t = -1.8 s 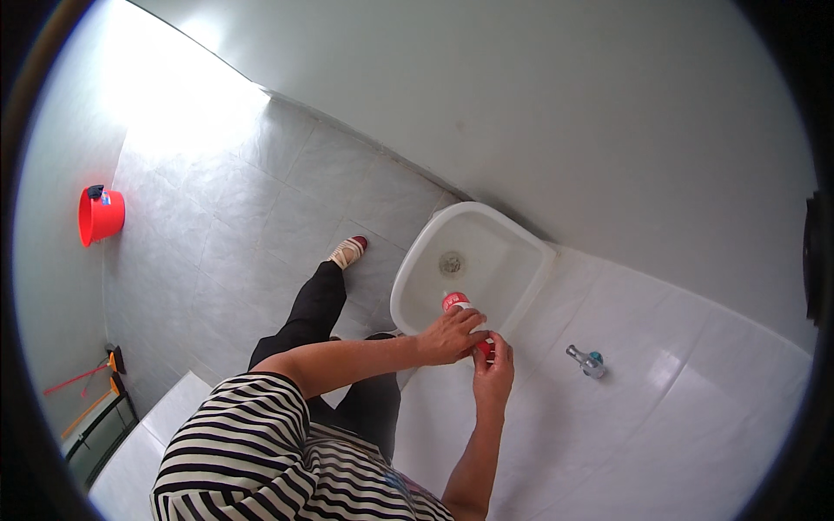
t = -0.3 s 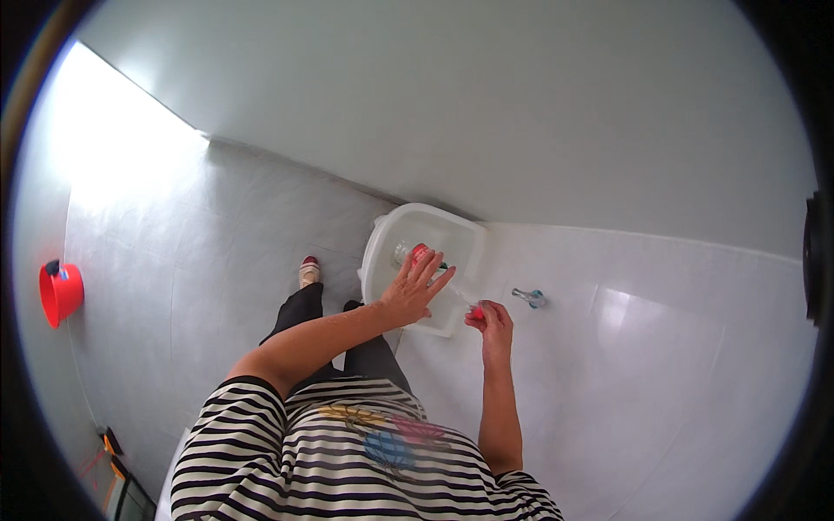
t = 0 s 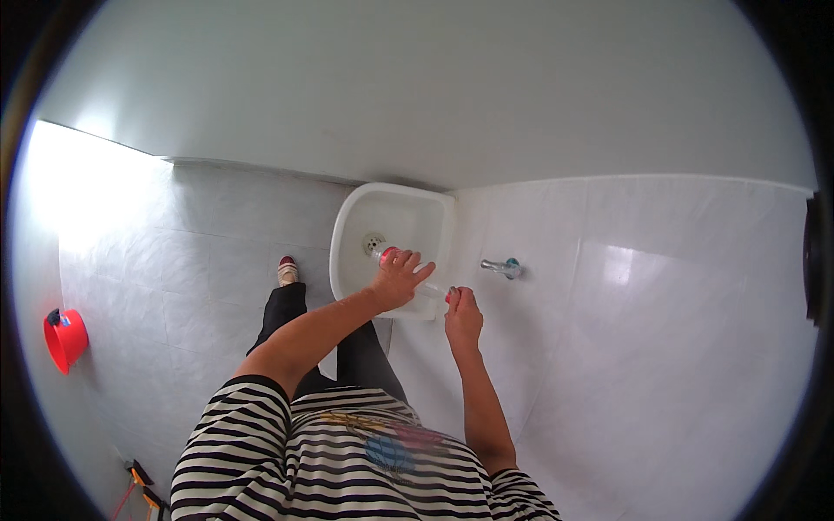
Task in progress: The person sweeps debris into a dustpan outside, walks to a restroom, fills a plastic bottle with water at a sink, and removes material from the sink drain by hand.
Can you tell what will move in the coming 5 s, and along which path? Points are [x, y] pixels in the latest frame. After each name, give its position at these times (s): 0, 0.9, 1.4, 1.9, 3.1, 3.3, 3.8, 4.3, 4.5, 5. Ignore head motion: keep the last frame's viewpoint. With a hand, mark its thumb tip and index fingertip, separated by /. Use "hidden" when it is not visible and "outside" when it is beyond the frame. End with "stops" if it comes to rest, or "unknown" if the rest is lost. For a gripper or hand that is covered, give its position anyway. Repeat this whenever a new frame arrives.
clear plastic bottle with red label: [405, 267] [424, 262] [433, 258] [429, 258] [428, 261] [431, 262] [403, 299] [402, 308] [406, 302] [404, 291]
red bottle cap: [452, 296] [487, 284] [490, 291] [491, 295] [489, 293] [486, 285] [432, 255] [397, 264] [400, 260] [425, 260]
left hand: [409, 291]/[429, 263] [419, 279]/[436, 256] [429, 273]/[446, 249] [425, 274]/[442, 249] [426, 277]/[443, 253] [426, 279]/[443, 252] [414, 287]/[412, 280] [406, 281]/[411, 299] [406, 273]/[414, 291] [403, 261]/[413, 280]
right hand: [451, 289]/[454, 294] [480, 289]/[493, 267] [482, 296]/[491, 277] [484, 297]/[492, 281] [480, 297]/[490, 287] [478, 290]/[486, 280] [439, 253]/[435, 247] [398, 249]/[392, 248] [399, 247]/[392, 245] [425, 264]/[423, 251]

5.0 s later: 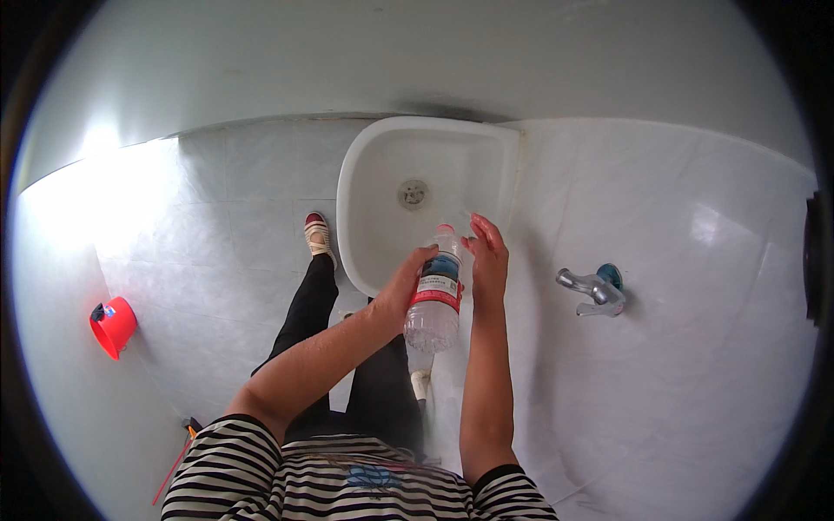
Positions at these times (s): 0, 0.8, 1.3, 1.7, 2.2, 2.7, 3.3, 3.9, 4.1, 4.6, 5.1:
clear plastic bottle with red label: [437, 289] [502, 271] [493, 265] [488, 264] [480, 238] [470, 224] [485, 228] [486, 229] [484, 231] [449, 275] [458, 325]
red bottle cap: [477, 232] [563, 351] [549, 359] [495, 341] hidden hidden [553, 378] [558, 372] [565, 366] [517, 295] [442, 239]
chrome faucet lever: [596, 309] [602, 319] [594, 322] [596, 327] [596, 327] [596, 327] [597, 326] [598, 324] [598, 319] [596, 305] [596, 305]
left hand: [435, 245]/[454, 269] [508, 245]/[498, 234] [489, 239]/[489, 224] [481, 241]/[482, 215] [499, 202]/[490, 199] [503, 263]/[518, 240] [530, 281]/[545, 248] [535, 280]/[545, 248] [530, 283]/[543, 250] [471, 223]/[462, 223] [465, 252]/[476, 264]
right hand: [476, 238]/[474, 217] [553, 338]/[561, 320] [540, 342]/[583, 323] [490, 314]/[504, 291] [473, 281]/[487, 258] [510, 298]/[516, 284] [583, 352]/[577, 340] [588, 343]/[577, 337] [590, 332]/[579, 331] [528, 266]/[516, 261] [444, 225]/[435, 221]

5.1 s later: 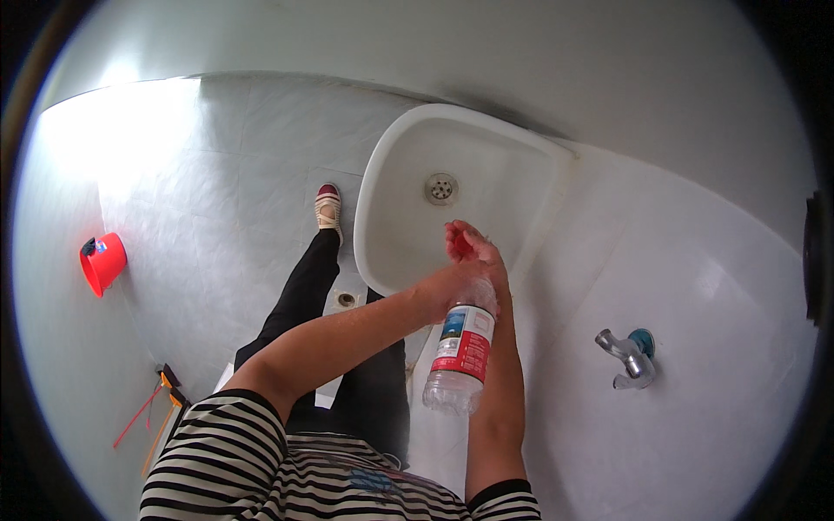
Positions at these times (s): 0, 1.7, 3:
clear plastic bottle with red label: [464, 344] [460, 289] [313, 408]
red bottle cap: [463, 245] hidden [333, 486]
left hand: [488, 268]/[495, 282] [456, 213]/[471, 228] [374, 501]/[388, 428]
right hand: [468, 231]/[458, 224] [488, 247]/[492, 232] [338, 501]/[318, 453]

